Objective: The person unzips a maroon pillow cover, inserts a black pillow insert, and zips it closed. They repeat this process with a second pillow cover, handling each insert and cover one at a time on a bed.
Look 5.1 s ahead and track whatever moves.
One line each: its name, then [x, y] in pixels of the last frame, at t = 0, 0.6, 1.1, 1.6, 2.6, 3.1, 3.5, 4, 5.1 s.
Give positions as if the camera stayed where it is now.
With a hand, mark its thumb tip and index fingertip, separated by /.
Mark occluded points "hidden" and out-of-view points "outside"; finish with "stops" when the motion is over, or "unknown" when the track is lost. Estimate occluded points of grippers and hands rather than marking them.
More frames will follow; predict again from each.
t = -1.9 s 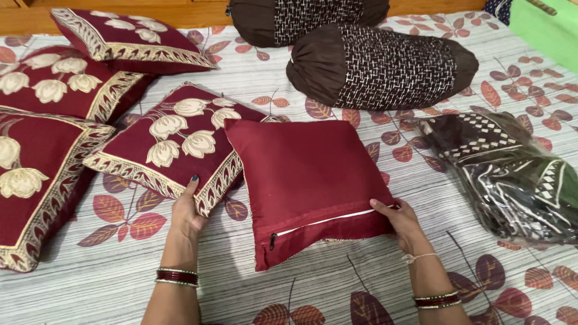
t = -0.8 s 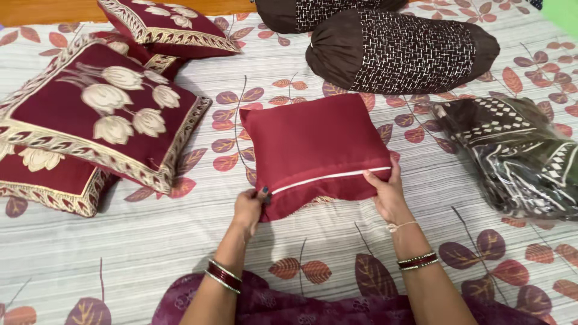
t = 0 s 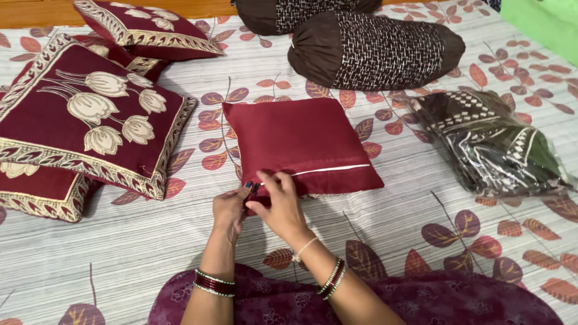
maroon zippered pillow cover: [300, 149] [299, 148] [298, 149] [300, 150] [302, 151] [301, 150] [302, 148] [305, 174] [295, 171]
black pillow insert: hidden hidden hidden hidden [322, 179] [322, 179] [322, 179] [308, 151] [305, 122]
left hand: [247, 186]/[249, 189] [251, 185]/[246, 189] [250, 186]/[244, 188] [246, 187]/[239, 189] [305, 203]/[300, 180] [287, 206]/[282, 195] [266, 198]/[271, 193] [250, 170]/[254, 177] [216, 154]/[217, 136]
right hand: [251, 205]/[262, 173] [261, 184]/[260, 178] [278, 181]/[280, 176] [329, 168]/[343, 161] [327, 199]/[339, 166] [333, 209]/[352, 187] [351, 199]/[356, 184] [381, 163]/[380, 161] [395, 163]/[388, 137]

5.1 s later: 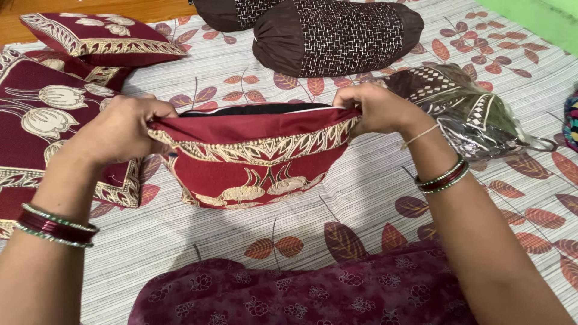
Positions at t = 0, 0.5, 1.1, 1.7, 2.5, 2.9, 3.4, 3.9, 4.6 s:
maroon zippered pillow cover: [255, 158] [259, 160] [253, 166] [258, 166] [256, 173] [259, 168] [268, 175] [258, 183] [255, 177]
black pillow insert: [257, 109] [256, 104] [247, 111] [256, 112] [252, 120] [250, 117] [259, 124] [241, 138] [265, 124]
left hand: [174, 151]/[173, 134] [190, 129]/[186, 127] [141, 172]/[175, 145] [172, 145]/[184, 136] [186, 152]/[186, 147] [195, 158]/[181, 134] [233, 168]/[220, 153] [217, 173]/[215, 172] [208, 176]/[190, 156]
right hand: [349, 139]/[340, 115] [332, 110]/[339, 115] [334, 132]/[330, 123] [333, 134]/[342, 121] [322, 147]/[318, 131] [321, 149]/[319, 133] [327, 155]/[331, 138] [315, 131]/[300, 117] [229, 137]/[234, 119]

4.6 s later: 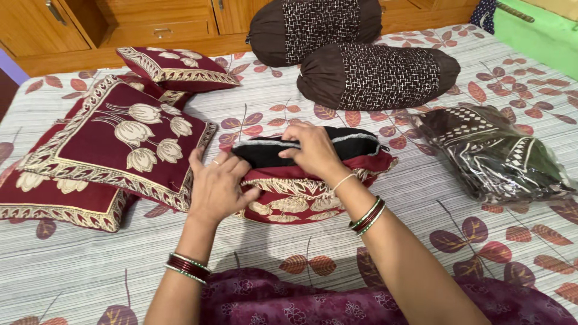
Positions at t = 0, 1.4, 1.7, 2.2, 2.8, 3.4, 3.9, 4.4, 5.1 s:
maroon zippered pillow cover: [298, 194] [302, 201] [305, 202] [312, 202] [319, 199] [329, 193] [335, 198] [339, 198] [346, 186]
black pillow insert: [312, 147] [320, 154] [327, 160] [340, 158] [328, 152] [312, 151] [304, 158] [293, 167] [301, 181]
left hand: [258, 188]/[245, 170] [256, 170]/[239, 154] [244, 168]/[247, 159] [263, 166]/[244, 144] [292, 156]/[283, 142] [377, 155]/[387, 130] [372, 155]/[390, 148] [364, 164]/[367, 152] [353, 135]/[332, 146]
right hand: [278, 156]/[285, 141] [269, 174]/[257, 144] [284, 169]/[278, 159] [296, 160]/[295, 137] [343, 176]/[383, 132] [383, 160]/[380, 150] [381, 158]/[383, 152] [383, 154]/[379, 166] [388, 149]/[392, 157]

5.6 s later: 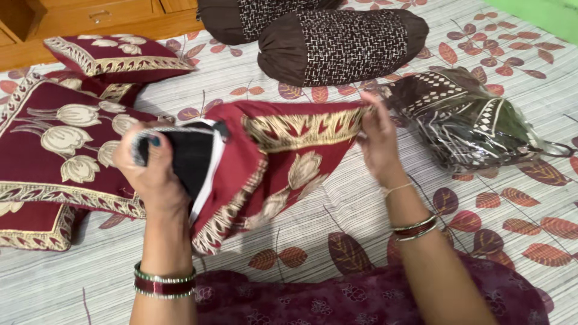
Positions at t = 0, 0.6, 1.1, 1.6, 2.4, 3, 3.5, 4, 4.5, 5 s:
maroon zippered pillow cover: [275, 167] [264, 168] [258, 166] [273, 170] [237, 151] [243, 152] [265, 144] [288, 129] [281, 150] [261, 142]
black pillow insert: [188, 162] [175, 172] [155, 161] [165, 181] [149, 141] [182, 160] [189, 149] [203, 139] [212, 171] [209, 181]
left hand: [161, 140]/[161, 155] [179, 162]/[166, 183] [177, 151]/[147, 156] [176, 154]/[166, 182] [200, 175]/[171, 151] [204, 189]/[191, 202] [219, 163]/[220, 171] [242, 166]/[239, 165] [226, 188]/[223, 189] [204, 166]/[196, 171]
right hand: [364, 112]/[359, 102] [333, 99]/[339, 77] [317, 90]/[313, 88] [337, 83]/[336, 83] [283, 158]/[298, 141] [300, 163]/[305, 164] [332, 151]/[331, 154] [362, 125]/[363, 131] [352, 148]/[358, 152] [199, 170]/[190, 147]

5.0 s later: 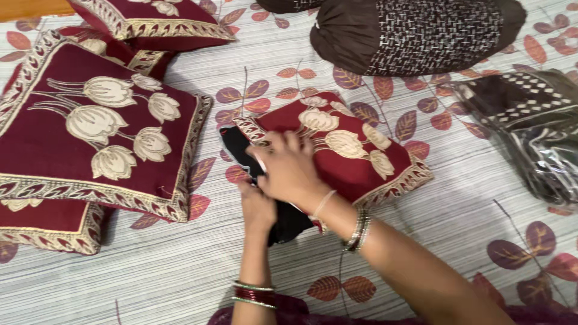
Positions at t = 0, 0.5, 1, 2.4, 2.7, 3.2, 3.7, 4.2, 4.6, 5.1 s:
maroon zippered pillow cover: [343, 153] [346, 149] [358, 151] [363, 147] [362, 181] [379, 159] [356, 144] [364, 150] [374, 129] [331, 119]
black pillow insert: [266, 190] [264, 178] [279, 163] [309, 216] [304, 203] [296, 170] [287, 165] [294, 167] [285, 151] [247, 156]
left hand: [263, 173]/[249, 175] [263, 175]/[268, 183] [267, 172]/[271, 178] [293, 166]/[274, 173] [301, 170]/[282, 175] [306, 176]/[280, 184] [296, 164]/[244, 170] [308, 176]/[304, 187] [312, 168]/[297, 159] [271, 170]/[255, 157]
right hand: [263, 182]/[253, 151] [262, 135]/[263, 131] [312, 109]/[294, 96] [273, 126]/[285, 110] [291, 106]/[304, 88] [323, 73]/[339, 69] [355, 83]/[377, 78] [396, 140]/[400, 155] [416, 131]/[430, 140] [424, 135]/[403, 158]

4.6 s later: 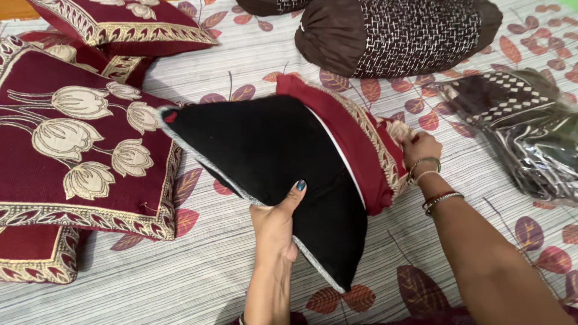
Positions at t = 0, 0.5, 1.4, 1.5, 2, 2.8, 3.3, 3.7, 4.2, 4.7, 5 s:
maroon zippered pillow cover: [361, 140] [320, 132] [330, 107] [342, 110] [375, 138] [373, 169] outside [456, 267] [468, 275] [434, 248] [428, 229]
black pillow insert: [280, 172] [239, 180] [255, 169] [259, 177] [177, 129] [197, 185] stops
left hand: [303, 184]/[286, 174] [260, 188]/[241, 173] [267, 202]/[239, 179] [248, 213]/[235, 190] [187, 196]/[194, 183] [291, 201]/[282, 175] [313, 176]/[315, 170] [366, 129]/[371, 128] [377, 135]/[376, 141] [371, 104]/[370, 102] [344, 84]/[342, 80]
right hand: [398, 138]/[411, 147] [407, 143]/[387, 165] [391, 114]/[397, 121] [393, 117]/[403, 116] [431, 149]/[443, 159] [400, 142]/[391, 143] outside [449, 145]/[464, 126] [410, 164]/[414, 150] [426, 141]/[427, 135] [454, 143]/[456, 143]

